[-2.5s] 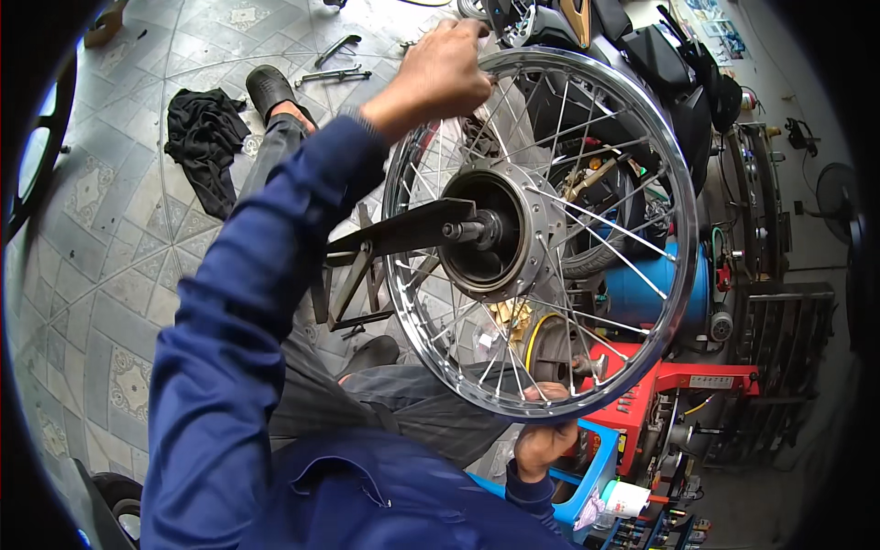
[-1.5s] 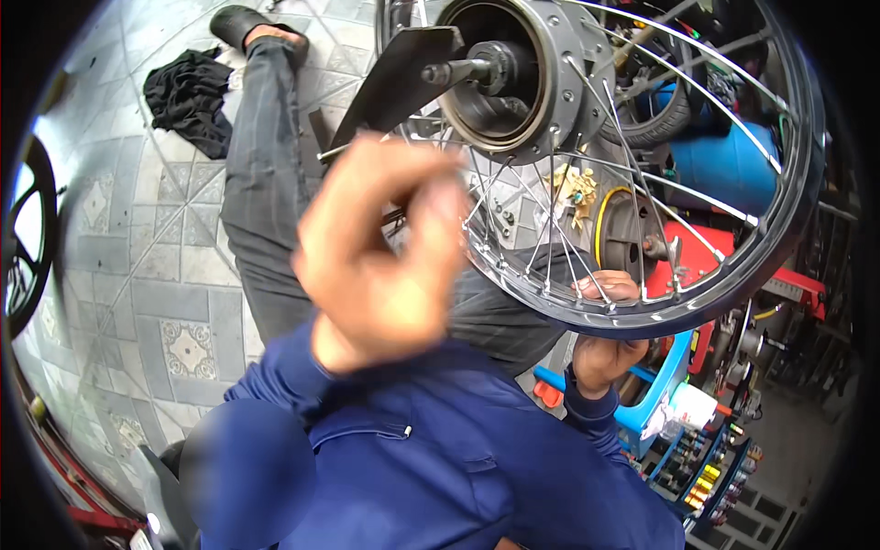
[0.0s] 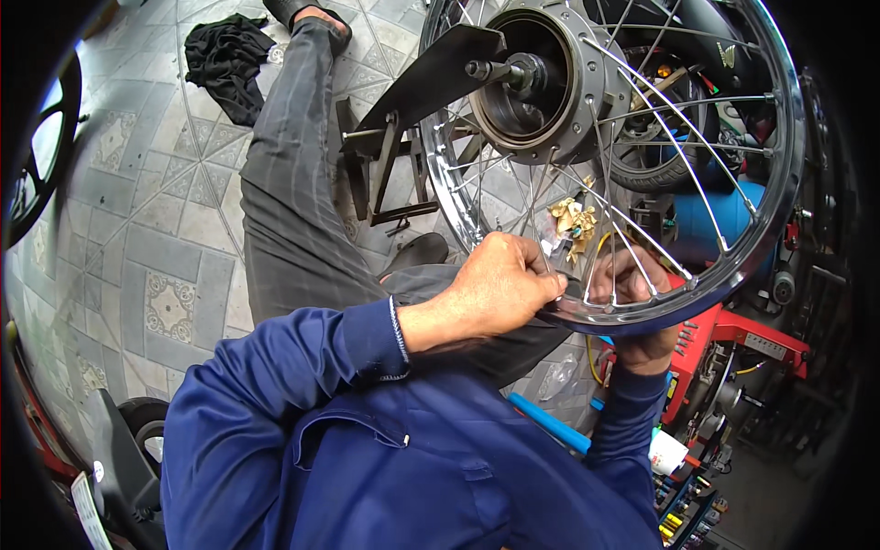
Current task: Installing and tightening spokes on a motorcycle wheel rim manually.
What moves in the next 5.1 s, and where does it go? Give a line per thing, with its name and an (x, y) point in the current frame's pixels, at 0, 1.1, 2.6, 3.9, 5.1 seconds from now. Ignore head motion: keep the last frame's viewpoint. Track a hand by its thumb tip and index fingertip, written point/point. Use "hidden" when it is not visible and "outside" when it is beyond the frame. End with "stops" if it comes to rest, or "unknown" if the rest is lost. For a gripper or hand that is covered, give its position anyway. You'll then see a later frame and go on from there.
chrome spoked motorcycle wheel with red rim bed: (571, 94) (573, 95) (566, 97) (587, 109) (693, 99)
left hand: (566, 283)/(536, 293) (531, 272)/(508, 277) (578, 269)/(552, 289) (627, 274)/(612, 286) (673, 40)/(684, 22)
right hand: (639, 284)/(613, 266) (564, 288)/(559, 244) (531, 283)/(535, 263) (597, 302)/(604, 277) (773, 123)/(764, 98)

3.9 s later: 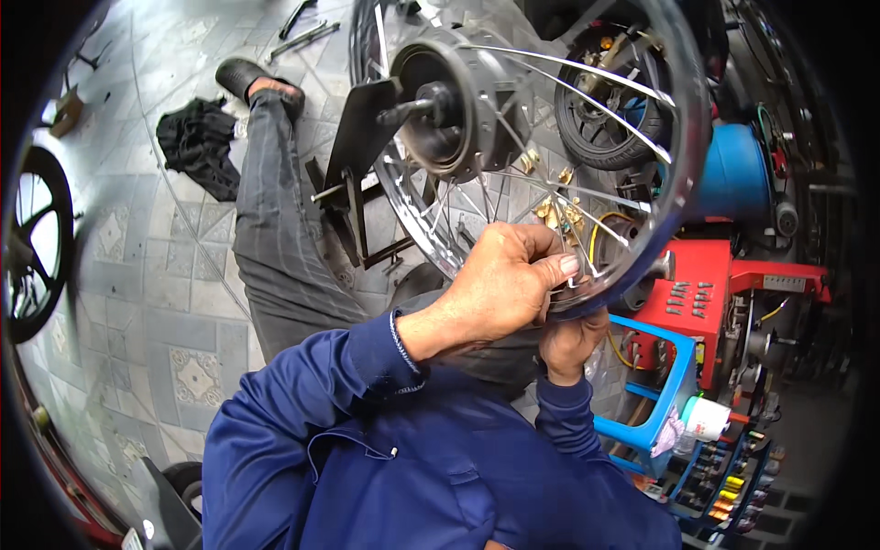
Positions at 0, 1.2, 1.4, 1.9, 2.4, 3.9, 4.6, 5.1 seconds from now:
chrome spoked motorcycle wheel with red rim bed: (502, 117) (555, 76) (575, 94) (595, 95) (566, 117) (561, 118) (541, 117) (521, 119)
left hand: (578, 262)/(570, 277) (528, 23)/outside (541, 35)/outside (560, 99)/(565, 65) (571, 181)/(581, 163) (580, 195)/(564, 195) (567, 218)/(569, 199) (593, 222)/(610, 214)
right hand: (569, 294)/(571, 268) (660, 53)/(644, 31) (656, 68)/(627, 33) (661, 157)/(646, 105) (597, 258)/(627, 209) (597, 265)/(633, 228) (591, 271)/(627, 233) (611, 284)/(626, 242)

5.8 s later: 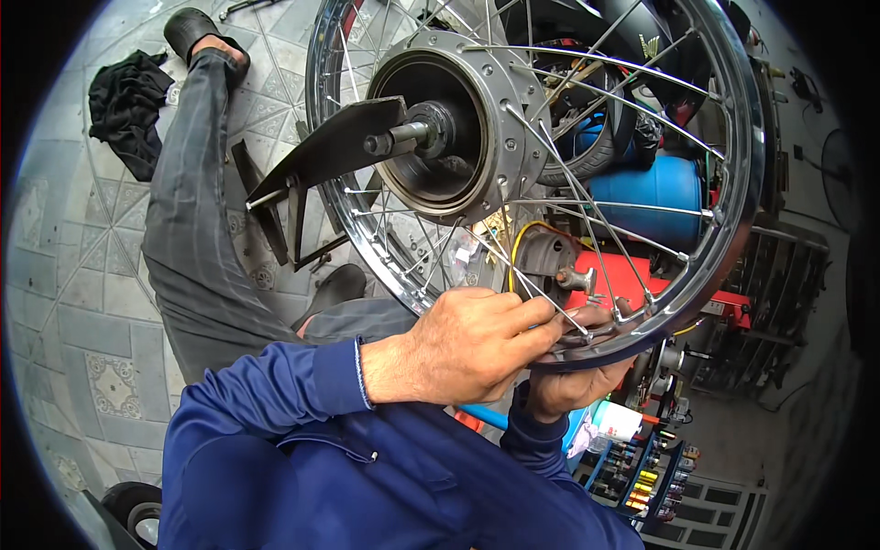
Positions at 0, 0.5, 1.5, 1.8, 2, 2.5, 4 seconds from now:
chrome spoked motorcycle wheel with red rim bed: (502, 137) (497, 137) (497, 131) (495, 131) (495, 131) (494, 129) (490, 123)
left hand: (527, 349)/(556, 329) (557, 324)/(579, 302) (589, 312)/(607, 298) (588, 308)/(610, 295) (590, 306)/(609, 294) (597, 308)/(612, 294) (602, 305)/(607, 290)
right hand: (605, 346)/(636, 306) (628, 322)/(632, 283) (663, 311)/(641, 258) (664, 309)/(640, 256) (667, 309)/(640, 254) (664, 308)/(635, 252) (664, 302)/(639, 252)

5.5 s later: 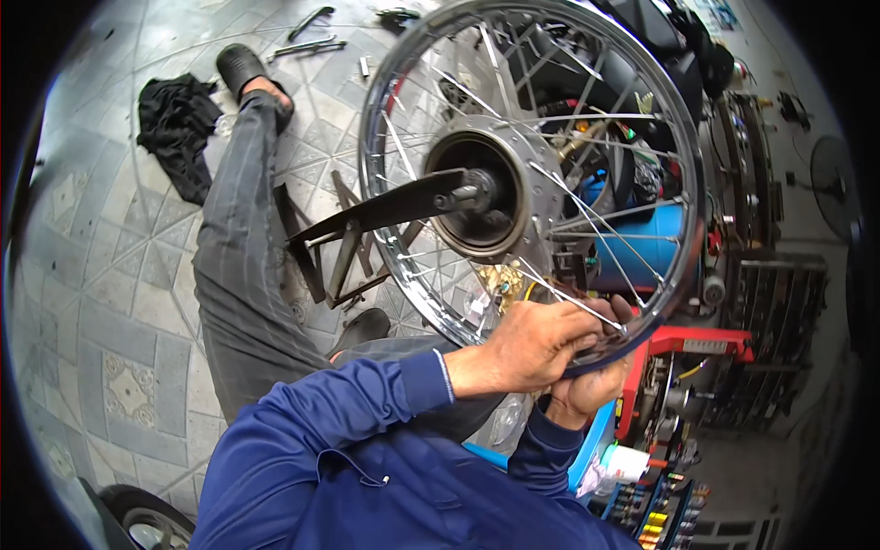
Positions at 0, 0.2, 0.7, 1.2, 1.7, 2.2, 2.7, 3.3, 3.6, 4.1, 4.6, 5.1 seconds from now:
left hand: (586, 341)/(598, 330) (581, 343)/(586, 334) (551, 352)/(556, 344) (482, 346)/(483, 336) (459, 93)/(453, 73) (477, 20)/outside (474, 21)/(479, 13) (477, 27)/(478, 7) (476, 24)/outside (437, 31)/(448, 29) (449, 36)/(464, 27) (499, 26)/(524, 6)
right hand: (635, 338)/(620, 299) (627, 341)/(615, 304) (633, 358)/(624, 317) (536, 383)/(561, 322) (485, 376)/(517, 322) (488, 378)/(518, 327) (501, 382)/(535, 330) (510, 383)/(541, 328) (535, 384)/(561, 326) (602, 371)/(627, 312) (574, 379)/(603, 319) (517, 383)/(549, 336)

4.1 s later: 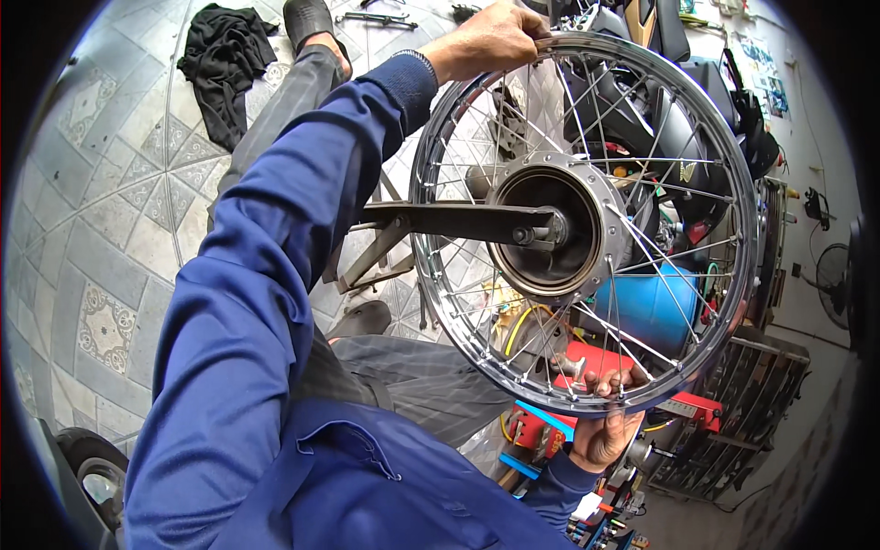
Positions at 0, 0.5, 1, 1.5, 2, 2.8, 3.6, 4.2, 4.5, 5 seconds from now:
chrome spoked motorcycle wheel with red rim bed: (575, 225) (576, 223) (584, 223) (588, 244) (583, 247) (580, 233) (506, 206) (394, 105) (384, 102) (342, 149)
small dark spoke wrench: hidden hidden hidden hidden hidden hidden hidden (420, 304) (420, 304) (393, 297)
left hand: (537, 48)/(547, 48) (547, 56)/(563, 53) (605, 67)/(632, 57) (676, 63)/(661, 62) (669, 83)/(677, 85) (570, 32)/(576, 40) (468, 57)/(465, 59) (517, 145)/(515, 135) (486, 144)/(481, 136) (423, 143)/(413, 137)
right hand: (609, 416)/(638, 365) (580, 418)/(615, 367) (521, 410)/(559, 371) (485, 389)/(510, 349) (473, 384)/(502, 356) (538, 398)/(569, 361) (640, 381)/(648, 349) (401, 366)/(405, 367) (408, 325)/(411, 324) (386, 316)/(395, 309)

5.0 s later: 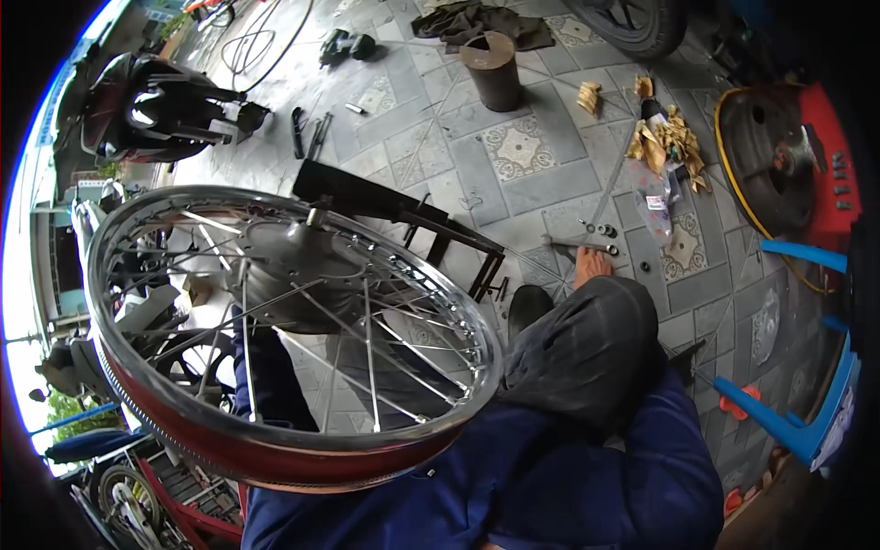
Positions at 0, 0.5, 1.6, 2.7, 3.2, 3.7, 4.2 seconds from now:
chrome spoked motorcycle wheel with red rim bed: (296, 316) (316, 290) (301, 245) (310, 231) (294, 251) (300, 244) (301, 245)
small dark spoke wrench: (568, 252) (594, 229) hidden hidden hidden (306, 79) (255, 46)
left hand: (334, 235)/(338, 230) (248, 238)/(257, 232) (122, 231)/(84, 215) (126, 220)/(86, 200) (103, 242)/(70, 237) (114, 229)/(75, 217) (130, 205)/(91, 185)
right hand: (582, 270)/(586, 256) (615, 225)/(615, 220) (242, 66)/(227, 70) (213, 70)/(209, 66) (243, 113)/(222, 73) (237, 58)/(224, 65) (206, 56)/(196, 63)

